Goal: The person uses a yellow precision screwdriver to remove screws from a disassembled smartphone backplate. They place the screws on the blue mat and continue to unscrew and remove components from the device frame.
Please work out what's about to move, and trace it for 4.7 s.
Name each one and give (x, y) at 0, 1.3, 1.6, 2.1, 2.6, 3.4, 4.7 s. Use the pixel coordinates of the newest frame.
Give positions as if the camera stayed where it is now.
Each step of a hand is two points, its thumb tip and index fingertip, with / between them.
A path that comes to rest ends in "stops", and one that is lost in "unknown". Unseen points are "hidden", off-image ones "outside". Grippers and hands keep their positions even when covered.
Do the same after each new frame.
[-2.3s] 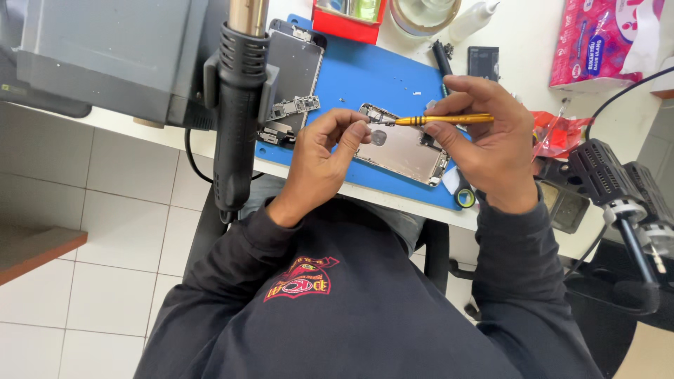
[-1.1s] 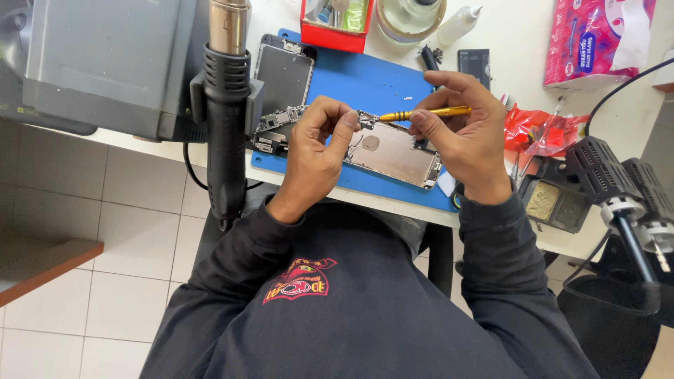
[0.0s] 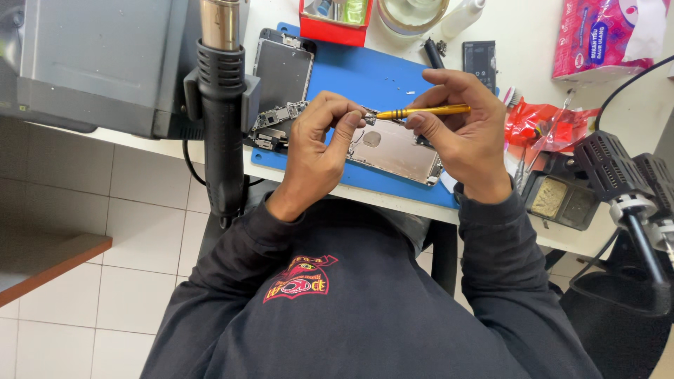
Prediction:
yellow precision screwdriver: (417, 112) (411, 112) (412, 115) (412, 120) (409, 129) (405, 128) (412, 122)
left hand: (354, 111)/(361, 125) (354, 111)/(363, 106) (355, 112)/(364, 107) (364, 113)/(367, 105) (364, 110)/(366, 111) (342, 99)/(356, 107) (348, 102)/(361, 109)
right hand: (406, 114)/(424, 75) (415, 100)/(415, 90) (416, 99)/(413, 94) (408, 111)/(413, 100) (399, 118)/(406, 106) (401, 124)/(411, 108) (413, 117)/(422, 102)

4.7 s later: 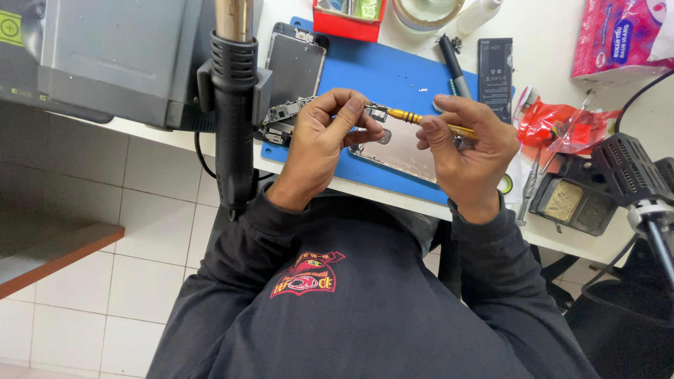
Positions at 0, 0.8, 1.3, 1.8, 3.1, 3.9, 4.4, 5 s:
yellow precision screwdriver: (423, 120) (428, 115) (427, 116) (426, 118) (424, 118) (423, 115) (424, 116) (395, 143)
left hand: (359, 99)/(372, 106) (358, 100)/(371, 103) (355, 96)/(366, 95) (359, 103)/(369, 101) (360, 100)/(372, 108) (358, 98)/(367, 103) (351, 96)/(362, 101) (337, 100)/(350, 108)
right hand: (424, 115)/(434, 101) (439, 106)/(439, 99) (436, 107)/(436, 100) (433, 110)/(436, 101) (436, 110)/(437, 100) (434, 106)/(435, 100) (433, 108)/(435, 102) (380, 142)/(383, 122)

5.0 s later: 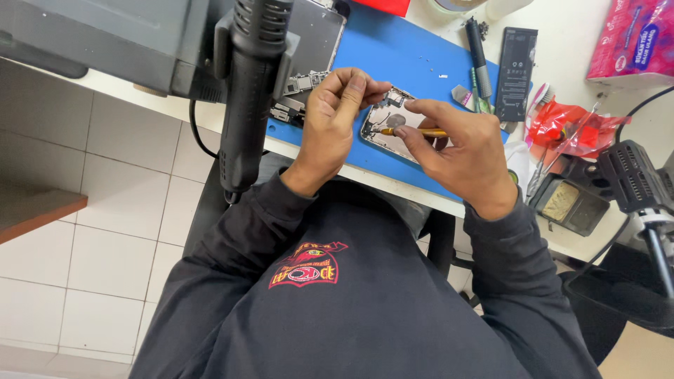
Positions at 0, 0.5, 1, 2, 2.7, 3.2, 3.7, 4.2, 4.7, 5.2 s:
yellow precision screwdriver: (417, 132) (415, 132) (387, 130) hidden hidden hidden (401, 126) (447, 112) (457, 106) (445, 101)
left hand: (362, 78)/(373, 89) (363, 80)/(373, 88) (362, 79)/(372, 85) (364, 78)/(373, 90) (362, 77)/(371, 89) (361, 77)/(371, 89) (360, 76)/(369, 87) (406, 93)/(410, 93) (408, 98)/(416, 82) (384, 93)/(389, 81)
right hand: (401, 129)/(408, 108) (399, 127)/(403, 109) (382, 130)/(388, 135) (373, 132)/(394, 142) (379, 136)/(365, 115) (385, 138)/(364, 111) (394, 128)/(391, 109) (444, 113)/(463, 84) (465, 103)/(478, 85) (459, 108)/(458, 103)

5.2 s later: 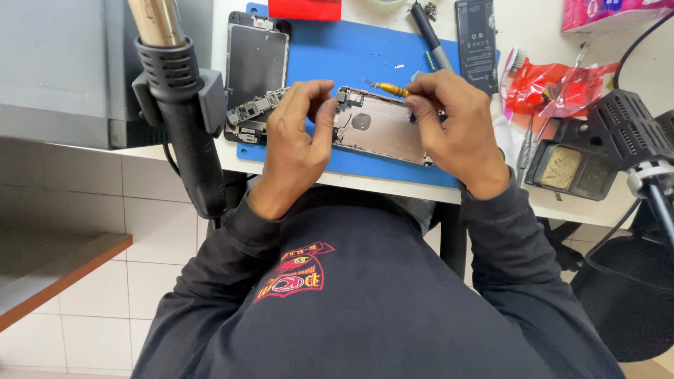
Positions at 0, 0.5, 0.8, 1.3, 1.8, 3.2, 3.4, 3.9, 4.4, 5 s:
yellow precision screwdriver: (404, 93) (402, 97) (413, 72) (394, 78) (388, 81) (393, 86) stops
phone logic board: (257, 105) (257, 105) (257, 105) (257, 105) (257, 105) (387, 96) (400, 111) (415, 105) (451, 99) (436, 90)
left hand: (329, 102)/(332, 89) (356, 130)/(349, 117) (354, 128)/(344, 125) (353, 136)/(349, 129) (348, 130)/(345, 119) (341, 132)/(339, 114) (361, 126)/(357, 102) (342, 95)/(346, 79) (365, 99)/(363, 94) (370, 94)/(365, 97)
right hand: (414, 98)/(411, 94) (393, 99)/(391, 89) (415, 78)/(409, 65) (395, 80)/(397, 71) (386, 84)/(387, 65) (411, 107)/(415, 87) (421, 120)/(425, 105) (432, 114)/(439, 103) (465, 119)/(476, 107) (451, 106)/(458, 94)

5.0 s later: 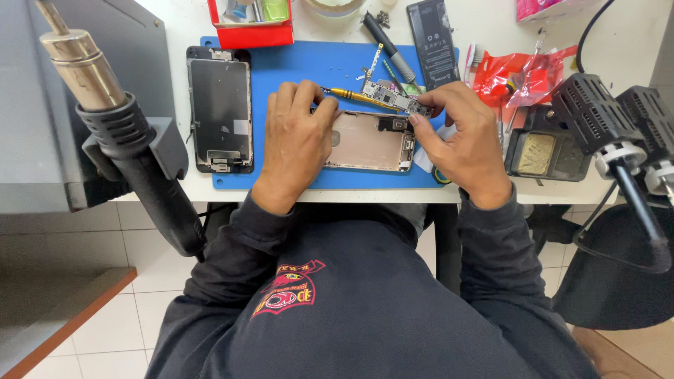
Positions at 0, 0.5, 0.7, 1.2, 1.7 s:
phone logic board: (396, 99) (400, 98) (400, 98) (373, 94) (400, 86)
left hand: (335, 108)/(331, 112) (336, 122)/(337, 124) (327, 124)/(333, 126) (325, 128)/(332, 132) (300, 126)/(311, 133)
right hand: (416, 111)/(421, 98) (418, 112)/(425, 101) (420, 113)/(424, 101) (395, 109)/(395, 96) (424, 104)/(426, 89)

